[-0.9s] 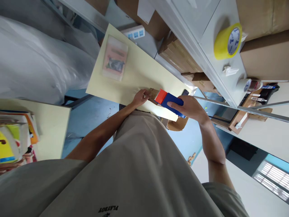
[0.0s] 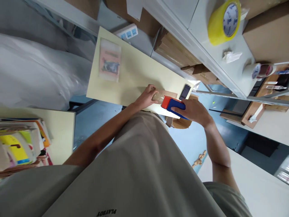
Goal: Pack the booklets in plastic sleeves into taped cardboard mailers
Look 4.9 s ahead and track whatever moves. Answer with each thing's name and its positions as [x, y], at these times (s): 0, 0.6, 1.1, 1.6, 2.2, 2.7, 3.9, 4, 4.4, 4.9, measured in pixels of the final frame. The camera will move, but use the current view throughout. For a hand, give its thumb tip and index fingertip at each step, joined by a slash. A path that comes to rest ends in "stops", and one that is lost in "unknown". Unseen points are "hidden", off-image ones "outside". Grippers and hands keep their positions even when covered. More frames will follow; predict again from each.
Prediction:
blue and orange tape dispenser: [174, 106] [174, 101] [178, 102] [185, 102] [182, 99] [181, 100] [243, 62] [244, 69] stops
small cardboard mailer box: [165, 96] [166, 97] [167, 97] [167, 97] [167, 96] [169, 97] [186, 104] stops
crumpled white tissue: [232, 57] [232, 57] [232, 57] [232, 57] [232, 57] [232, 57] [233, 59] [239, 48] [233, 39] outside
small crumpled white tissue: [244, 13] [244, 13] [244, 13] [244, 13] [244, 13] [244, 13] [244, 13] [244, 19] [281, 37] outside
left hand: [156, 101]/[158, 94] [162, 105]/[163, 91] [165, 103]/[165, 90] [163, 103]/[165, 88] [162, 103]/[166, 88] [163, 103]/[166, 87] [230, 66]/[241, 53] [237, 52]/[248, 34] [228, 42]/[227, 32] outside
right hand: [171, 107]/[182, 111] [172, 102]/[177, 102] [178, 104]/[182, 105] [184, 104]/[188, 103] [181, 103]/[183, 101] [181, 102]/[181, 103] [243, 67]/[246, 62] [240, 63]/[245, 54] [228, 58]/[221, 53] outside

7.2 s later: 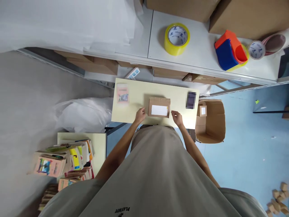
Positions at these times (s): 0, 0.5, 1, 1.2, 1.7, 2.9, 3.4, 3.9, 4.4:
pink booklet in plastic sleeve: [122, 93] [122, 93] [122, 93] [122, 93] [122, 93] [126, 96] [148, 101] [171, 95] [167, 104]
left hand: [147, 112]/[148, 107] [146, 104]/[146, 103] [145, 104]/[146, 107] [144, 105]/[144, 107] [139, 102]/[138, 103] [128, 100]/[127, 103] [146, 107]/[144, 106] [161, 98]/[161, 98] [157, 104]/[160, 105]
right hand: [171, 111]/[170, 112] [176, 106]/[171, 108] [174, 106]/[173, 112] [175, 108]/[174, 112] [177, 102]/[177, 101] [130, 103]/[135, 100] [153, 108]/[154, 104] [169, 107]/[169, 103] [169, 111]/[171, 104]

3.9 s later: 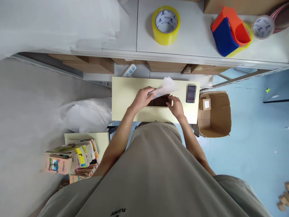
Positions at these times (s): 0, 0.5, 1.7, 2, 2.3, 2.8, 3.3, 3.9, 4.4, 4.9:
blue and orange tape dispenser: [231, 33] [231, 33] [231, 33] [231, 33] [231, 33] [231, 33] [231, 33] [228, 35] [208, 60] [171, 96]
pink booklet in plastic sleeve: [163, 89] [163, 100] hidden hidden hidden hidden hidden hidden hidden hidden
left hand: [155, 94]/[157, 94] [154, 100]/[158, 101] [152, 106]/[150, 97] [150, 102]/[150, 98] [149, 103]/[149, 103] [154, 104]/[154, 103] [155, 102]/[152, 103] [218, 50]/[218, 50] [195, 85]/[192, 83] [164, 109]/[166, 104]
right hand: [167, 103]/[167, 99] [167, 106]/[169, 99] [166, 106]/[164, 104] [169, 104]/[170, 96] [170, 104]/[167, 102] [174, 105]/[173, 106] [173, 103]/[173, 105] [224, 44]/[236, 32] [209, 73]/[211, 68] [167, 104]/[166, 102]

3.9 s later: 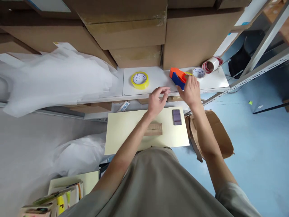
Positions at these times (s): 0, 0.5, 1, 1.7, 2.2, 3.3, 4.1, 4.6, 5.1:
blue and orange tape dispenser: [180, 78] [171, 94] [153, 123] [143, 139] [142, 142] [143, 132] [163, 129] [171, 129] [183, 127]
left hand: [168, 91]/[170, 90] [163, 113]/[163, 111] [147, 134]/[148, 130] [126, 132]/[133, 133] [131, 135]/[134, 137] [143, 128]/[142, 132] [148, 128]/[147, 130] [149, 130]/[149, 131] [149, 129]/[149, 130]
right hand: [177, 84]/[182, 77] [172, 103]/[174, 99] [148, 130]/[150, 129] [134, 145]/[144, 143] [133, 145]/[145, 146] [133, 134]/[145, 134] [156, 133]/[168, 133] [167, 131]/[177, 132] [179, 128]/[186, 126]

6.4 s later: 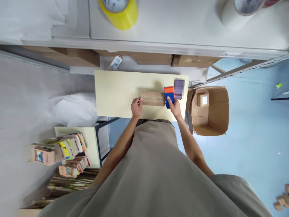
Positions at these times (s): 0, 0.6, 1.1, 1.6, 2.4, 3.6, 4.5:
blue and orange tape dispenser: [171, 100] [161, 102] [138, 100] [143, 109] [149, 126] [169, 124] [164, 109]
small cardboard mailer box: [152, 99] [146, 101] [127, 102] [129, 100] stops
left hand: [142, 98]/[142, 98] [137, 97]/[135, 100] [119, 100]/[119, 103] [123, 108]/[122, 107] [138, 127]/[140, 123] [156, 121]/[157, 122] [140, 107]/[141, 108]

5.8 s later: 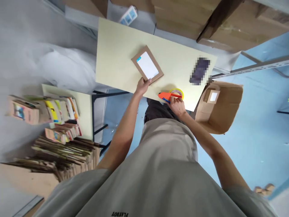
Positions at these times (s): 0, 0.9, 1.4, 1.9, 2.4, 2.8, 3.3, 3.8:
blue and orange tape dispenser: [171, 96] [176, 100] [189, 96] [168, 87] [177, 100] [175, 87] [168, 94] [176, 90]
small cardboard mailer box: hidden [159, 71] [164, 75] [161, 74] [157, 73] [157, 73] [158, 73] [156, 71]
right hand: [166, 102]/[171, 98] [172, 106]/[177, 101] [183, 101]/[187, 98] [169, 91]/[165, 88] [172, 103]/[175, 102] [176, 92]/[174, 88] [170, 99]/[168, 95] [171, 94]/[175, 92]

